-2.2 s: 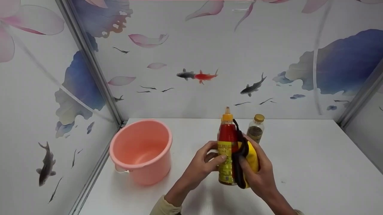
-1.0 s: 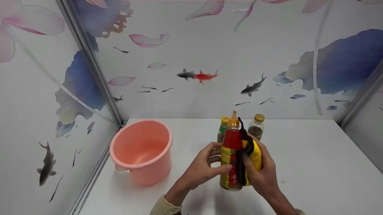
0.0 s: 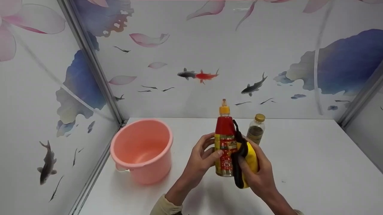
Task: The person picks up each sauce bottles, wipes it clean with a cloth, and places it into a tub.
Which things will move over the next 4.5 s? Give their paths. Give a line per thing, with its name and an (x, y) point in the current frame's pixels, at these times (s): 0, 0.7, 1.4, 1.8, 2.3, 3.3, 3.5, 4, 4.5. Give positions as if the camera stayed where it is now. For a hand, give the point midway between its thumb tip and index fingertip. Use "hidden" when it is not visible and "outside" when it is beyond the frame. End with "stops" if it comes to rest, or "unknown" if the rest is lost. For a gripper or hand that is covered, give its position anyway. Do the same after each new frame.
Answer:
red sauce squeeze bottle: (225, 143) (230, 152) (233, 154) (228, 146) (227, 142) (230, 146) (230, 147) (231, 151) (232, 152)
left hand: (222, 142) (230, 148) (230, 148) (225, 143) (222, 141) (225, 144) (226, 144) (233, 151) (234, 151)

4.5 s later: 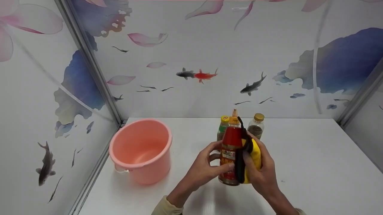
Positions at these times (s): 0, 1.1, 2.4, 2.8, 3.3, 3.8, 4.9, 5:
red sauce squeeze bottle: (231, 152) (224, 143) (231, 154) (230, 152) (226, 145) (222, 139) (228, 145) (228, 146)
left hand: (233, 151) (224, 142) (233, 152) (232, 150) (227, 144) (221, 139) (228, 145) (229, 146)

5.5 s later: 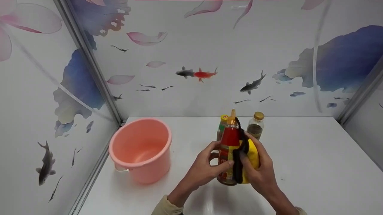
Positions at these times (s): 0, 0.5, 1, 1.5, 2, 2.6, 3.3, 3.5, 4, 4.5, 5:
red sauce squeeze bottle: (229, 151) (229, 152) (226, 144) (224, 141) (225, 142) (229, 152) (225, 148) (221, 142) (192, 128) (155, 123) (143, 122)
yellow and black cloth: (247, 157) (247, 156) (245, 158) (243, 160) (244, 160) (247, 158) (245, 159) (243, 161) (236, 162) (240, 167) (241, 167)
left hand: (232, 150) (232, 150) (226, 143) (223, 140) (223, 140) (230, 148) (227, 143) (221, 139) (193, 128) (157, 124) (145, 124)
right hand: (244, 144) (245, 143) (242, 145) (240, 146) (241, 145) (244, 144) (242, 145) (241, 147) (237, 151) (241, 156) (242, 156)

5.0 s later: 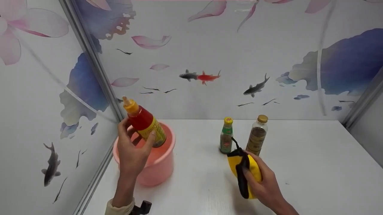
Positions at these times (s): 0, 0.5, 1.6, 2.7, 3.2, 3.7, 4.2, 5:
red sauce squeeze bottle: (147, 125) (149, 130) (156, 139) (159, 144) (161, 148) stops
yellow and black cloth: (244, 171) (245, 171) (244, 171) (244, 173) (244, 173) (243, 173) (245, 172) (251, 166)
left hand: (149, 126) (152, 128) (160, 133) (164, 138) (165, 139) (165, 138) (167, 130) (209, 130)
right hand: (245, 159) (246, 160) (246, 160) (245, 161) (244, 162) (244, 162) (246, 161) (253, 155)

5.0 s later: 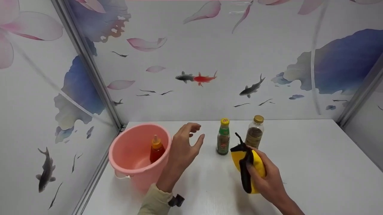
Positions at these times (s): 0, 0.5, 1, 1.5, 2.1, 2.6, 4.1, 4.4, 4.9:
yellow and black cloth: (248, 166) (249, 166) (251, 165) (251, 165) (249, 163) (247, 156) (244, 160) (243, 162) (248, 157)
green-label sauce bottle with yellow cap: (223, 138) (223, 138) (223, 138) (224, 138) (218, 140) (223, 149) (226, 148) (224, 147) (232, 156)
left hand: (206, 131) (219, 135) (227, 138) (227, 139) (223, 142) (227, 149) (227, 144) (226, 143) (233, 153)
right hand: (250, 155) (251, 155) (253, 154) (254, 154) (251, 153) (248, 145) (240, 148) (239, 149) (246, 145)

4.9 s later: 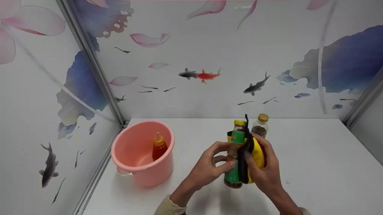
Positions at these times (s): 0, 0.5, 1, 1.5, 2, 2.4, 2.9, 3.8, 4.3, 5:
yellow and black cloth: (251, 156) (254, 154) (249, 159) (248, 161) (251, 159) (253, 156) (256, 154) (249, 158) (244, 161) (252, 158)
green-label sauce bottle with yellow cap: (235, 155) (237, 155) (232, 146) (233, 147) (234, 151) (237, 156) (239, 160) (232, 148) (227, 143) (236, 152)
left hand: (237, 152) (240, 153) (233, 145) (234, 147) (237, 152) (241, 155) (244, 159) (234, 148) (228, 142) (237, 150)
right hand: (250, 144) (253, 143) (247, 147) (247, 147) (249, 146) (252, 144) (255, 142) (247, 147) (242, 150) (250, 145)

